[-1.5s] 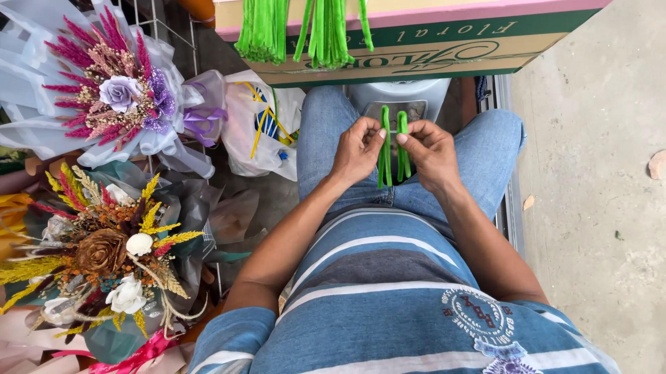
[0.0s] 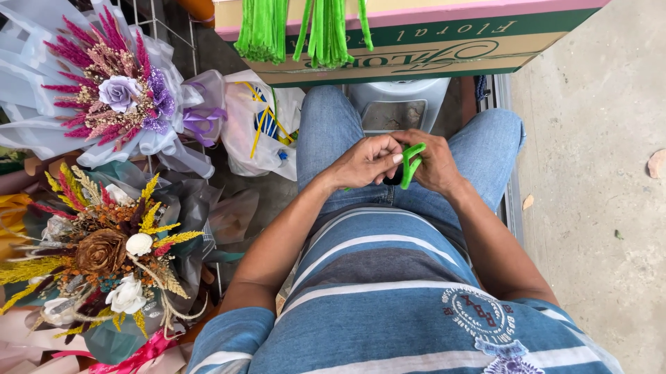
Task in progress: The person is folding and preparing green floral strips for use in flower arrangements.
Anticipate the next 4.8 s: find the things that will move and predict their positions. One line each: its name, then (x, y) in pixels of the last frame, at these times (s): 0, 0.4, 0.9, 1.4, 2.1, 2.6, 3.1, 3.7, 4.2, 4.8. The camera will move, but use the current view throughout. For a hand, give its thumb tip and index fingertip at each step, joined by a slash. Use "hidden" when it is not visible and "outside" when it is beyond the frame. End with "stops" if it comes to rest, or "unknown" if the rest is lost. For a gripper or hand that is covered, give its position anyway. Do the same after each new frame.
small bunch of green pipe cleaners: (410, 164) (417, 139) (419, 131) (429, 125) (409, 134) (414, 149) (402, 132) (405, 133) (405, 149) (405, 136)
left hand: (399, 157)/(403, 159) (386, 155)/(392, 154) (389, 150)/(394, 145) (399, 145)/(403, 142) (388, 144)/(392, 144) (389, 149)/(398, 150) (401, 145)/(391, 159) (396, 143)/(396, 152) stops
right hand: (394, 149)/(386, 135) (462, 117)/(438, 103) (418, 135)/(403, 146) (414, 128)/(403, 136) (409, 133)/(408, 140) (406, 146)/(401, 143) (405, 125)/(412, 154) (408, 139)/(404, 132) (405, 148)/(407, 141) (400, 142)/(399, 130)

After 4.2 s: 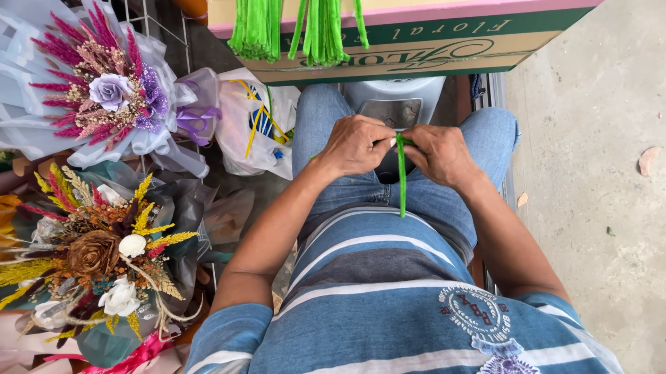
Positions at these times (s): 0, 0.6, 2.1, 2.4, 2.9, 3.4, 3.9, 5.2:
small bunch of green pipe cleaners: (401, 148) (401, 134) (397, 134) (391, 144) (396, 134) (392, 152) stops
left hand: (389, 137)/(390, 148) (388, 138)/(394, 146) (392, 131)/(392, 129) (401, 134)/(402, 132) (398, 139)/(393, 164) (381, 128)/(376, 124) (387, 110)/(389, 108) (386, 114)/(388, 110)
right hand: (401, 147)/(402, 139) (396, 140)/(395, 128) (400, 116)/(396, 118) (402, 113)/(401, 110) (405, 109)/(401, 105) (388, 116)/(384, 115) (396, 125)/(388, 124) (383, 135)/(375, 138)

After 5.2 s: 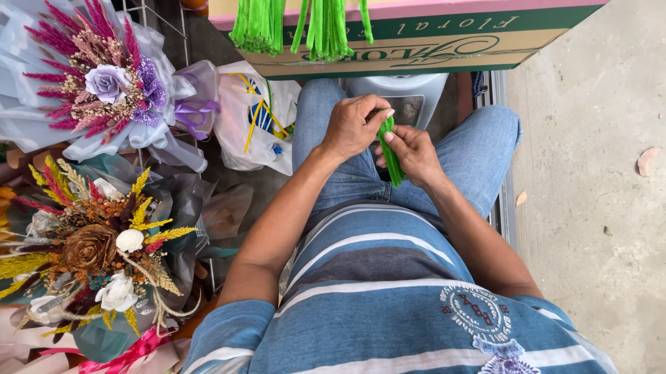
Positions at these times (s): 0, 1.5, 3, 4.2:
small bunch of green pipe cleaners: (390, 152) (390, 139) (388, 145) (383, 141)
left hand: (390, 111)/(391, 108) (394, 121)/(402, 108) (396, 127)/(394, 124) (390, 121)/(387, 117)
right hand: (386, 132)/(377, 135) (398, 114)/(399, 113) (397, 111)/(393, 111) (380, 128)/(374, 138)

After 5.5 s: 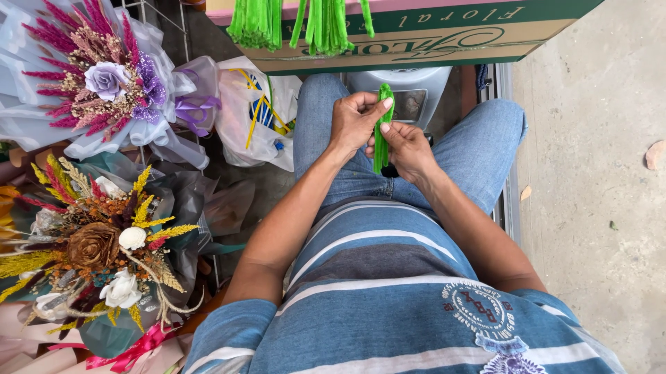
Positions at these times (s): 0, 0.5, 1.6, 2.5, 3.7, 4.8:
small bunch of green pipe cleaners: (382, 128) (384, 118) (389, 118) (399, 117) (414, 114) (405, 114)
left hand: (394, 103)/(389, 104) (397, 112)/(396, 113) (383, 98)/(383, 101) (381, 133)/(381, 126) (396, 136)/(397, 142) (402, 107)/(412, 114)
right hand: (380, 124)/(372, 133) (382, 126)/(375, 136) (392, 134)/(384, 148) (436, 110)/(459, 81) (395, 125)/(397, 135) (417, 108)/(411, 120)

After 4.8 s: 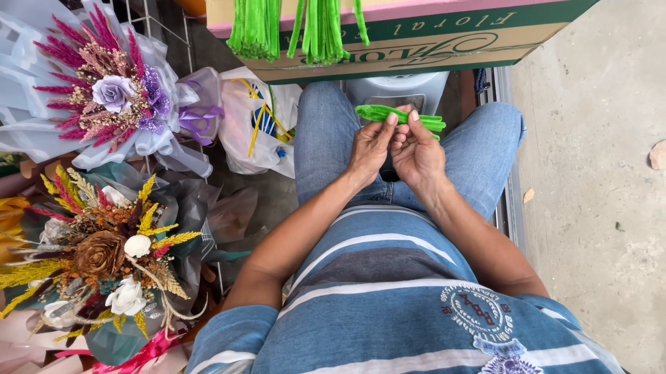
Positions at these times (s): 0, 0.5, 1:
small bunch of green pipe cleaners: (401, 117) (385, 129) (385, 128)
left hand: (397, 111)/(408, 117) (397, 121)/(399, 130) (389, 119)/(400, 129)
right hand: (413, 112)/(406, 123) (403, 130)/(389, 127) (388, 146)/(377, 151)

